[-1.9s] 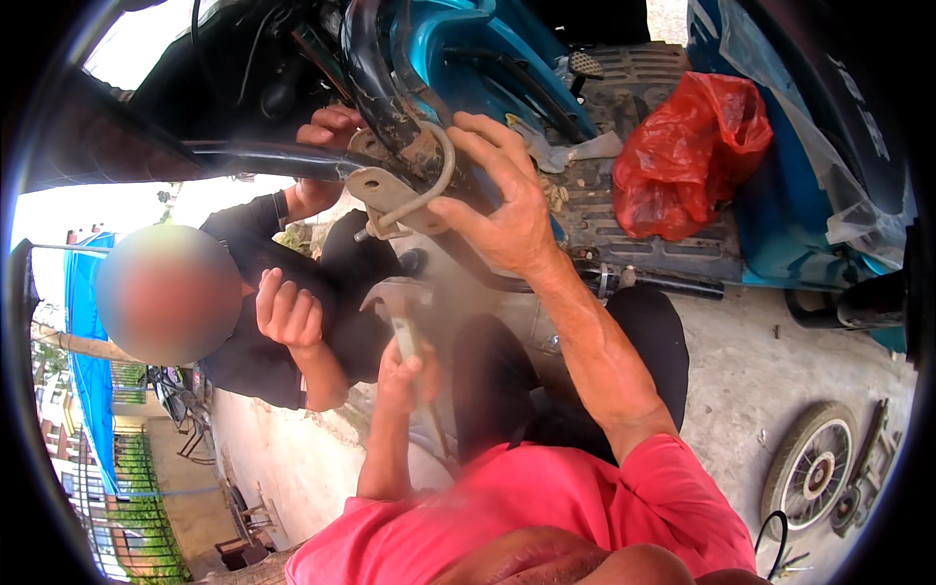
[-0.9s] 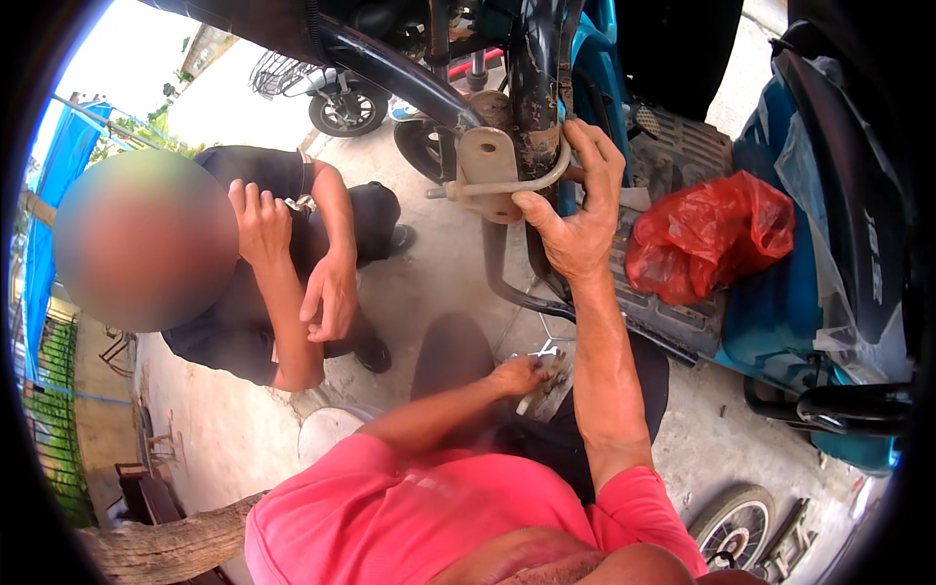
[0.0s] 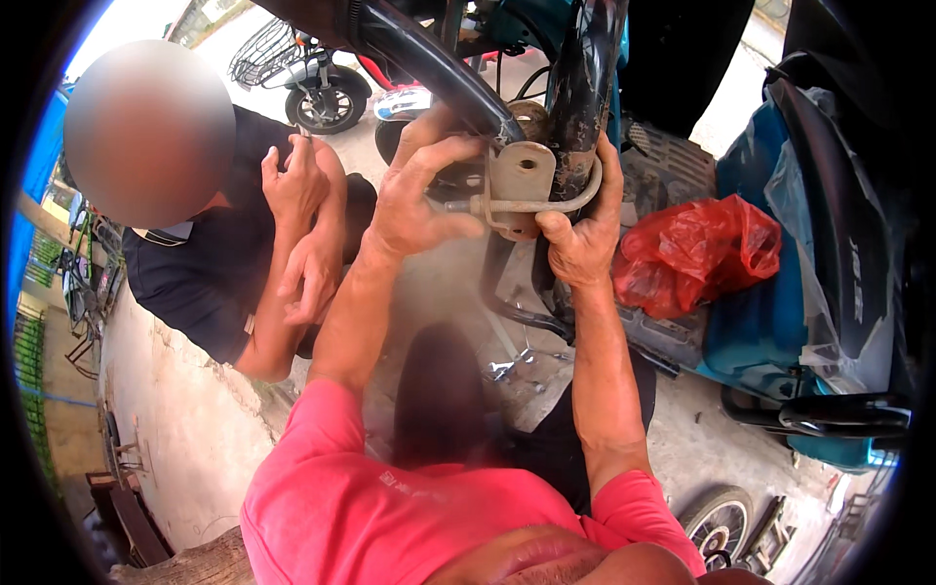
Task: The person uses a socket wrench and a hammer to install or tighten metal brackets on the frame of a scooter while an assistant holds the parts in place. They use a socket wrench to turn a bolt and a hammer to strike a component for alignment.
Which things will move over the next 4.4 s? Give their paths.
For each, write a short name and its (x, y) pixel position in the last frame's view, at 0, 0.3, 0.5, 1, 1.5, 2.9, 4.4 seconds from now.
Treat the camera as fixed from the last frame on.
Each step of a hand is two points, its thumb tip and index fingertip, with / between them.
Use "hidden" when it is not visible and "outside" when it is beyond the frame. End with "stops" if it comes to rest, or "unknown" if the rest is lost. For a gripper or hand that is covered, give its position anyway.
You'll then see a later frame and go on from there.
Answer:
left hand: (487, 238)/(473, 136) (499, 227)/(478, 140) (510, 227)/(476, 160) (512, 233)/(467, 181) (507, 233)/(487, 134) (521, 249)/(476, 152) (553, 391)/(545, 388)
right hand: (530, 219)/(594, 136) (546, 222)/(607, 137) (546, 222)/(612, 137) (555, 219)/(617, 137) (558, 216)/(619, 134) (510, 212)/(611, 126) (536, 185)/(621, 99)

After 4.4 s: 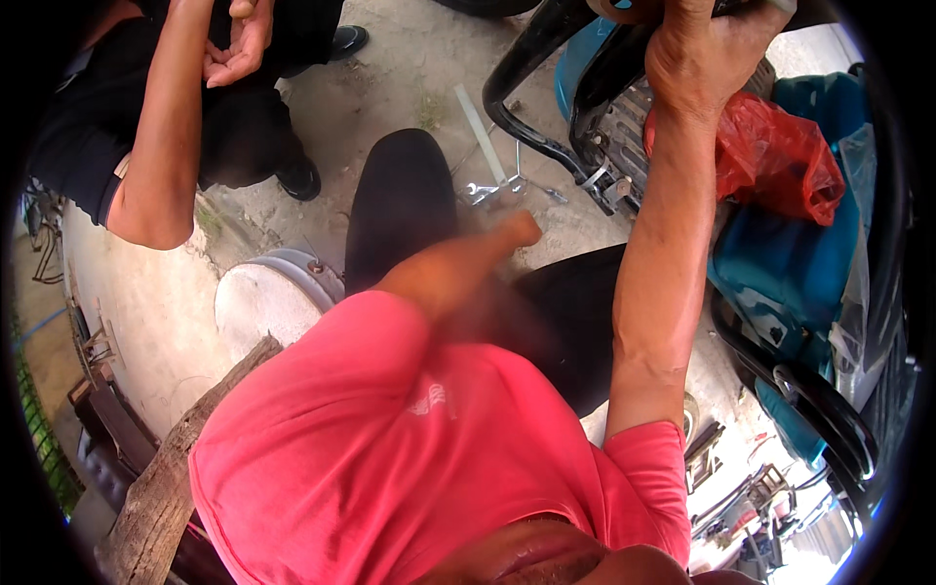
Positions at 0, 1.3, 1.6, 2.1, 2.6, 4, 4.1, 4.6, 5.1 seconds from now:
chrome Y-shaped socket wrench: (518, 177) hidden hidden hidden (546, 191) (222, 126) (204, 82) outside outside
left hand: (535, 231)/(526, 226) (512, 189)/(506, 188) (513, 187)/(509, 187) (525, 186)/(525, 183) (530, 193)/(525, 187) (331, 60)/(359, 87) (271, 25)/(302, 51) outside outside

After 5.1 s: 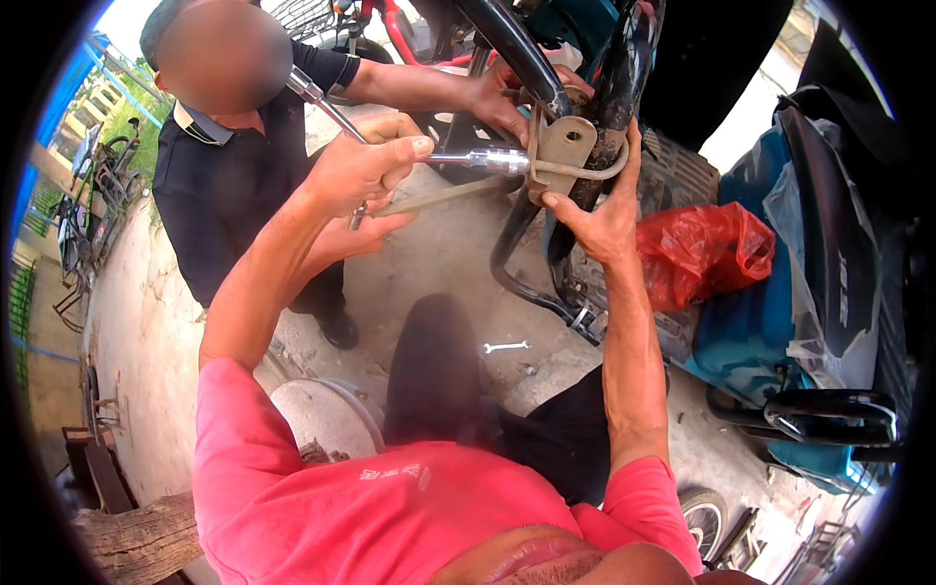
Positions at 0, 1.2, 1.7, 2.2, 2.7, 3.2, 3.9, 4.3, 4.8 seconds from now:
left hand: (421, 146)/(413, 159) (340, 135)/(392, 148) (364, 193)/(388, 133) (397, 162)/(397, 135) (394, 145)/(417, 148) (424, 181)/(422, 165) (388, 174)/(376, 156) (375, 159)/(397, 152) (377, 164)/(360, 124)

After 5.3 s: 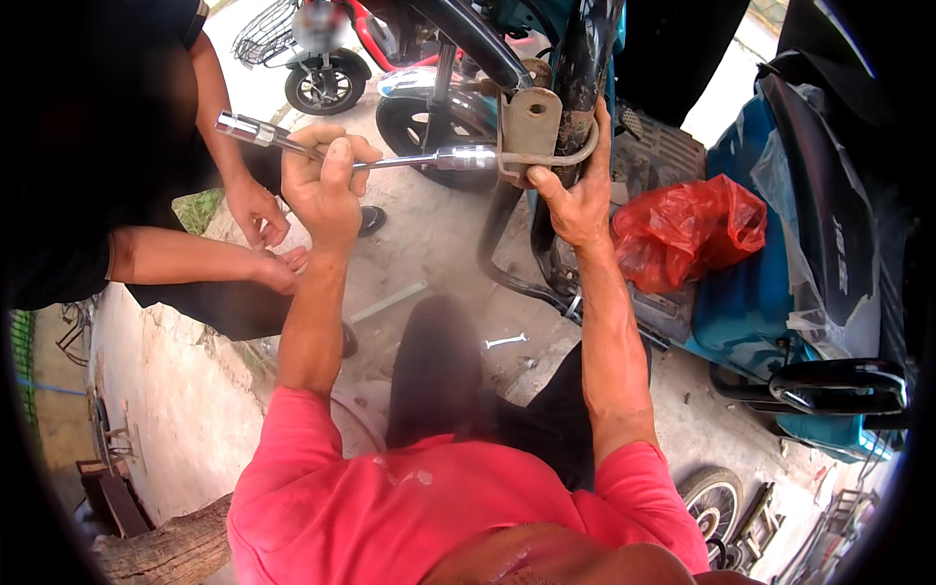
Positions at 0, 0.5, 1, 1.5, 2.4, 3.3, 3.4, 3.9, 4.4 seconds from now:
chrome Y-shaped socket wrench: (351, 165) (352, 176) (357, 163) (345, 163) (364, 173) (363, 175) (358, 170) (369, 156) (320, 172)
left hand: (339, 141)/(335, 127) (385, 184)/(409, 157) (372, 163)/(350, 143) (344, 186)/(356, 151) (375, 175)/(378, 161) (364, 192)/(366, 171) (348, 183)/(369, 165) (356, 187)/(353, 140) (323, 139)/(347, 135)
right hand: (527, 174)/(592, 103) (531, 174)/(600, 104) (530, 174)/(597, 103) (526, 174)/(589, 103) (518, 175)/(589, 103) (532, 175)/(606, 108) (530, 174)/(605, 107) (538, 175)/(608, 110) (500, 182)/(564, 97)

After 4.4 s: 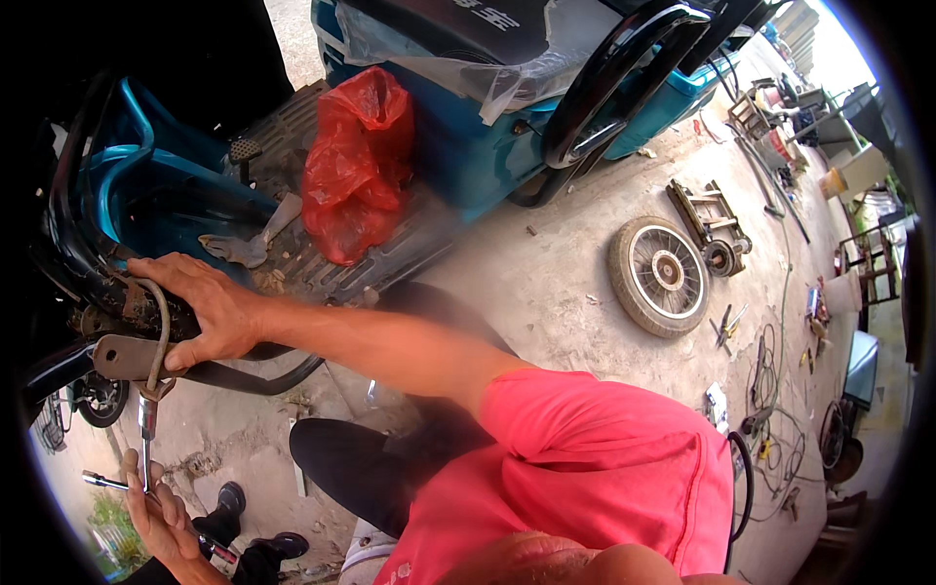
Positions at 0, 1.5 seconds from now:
right hand: (182, 378)/(143, 260) (185, 356)/(157, 234)

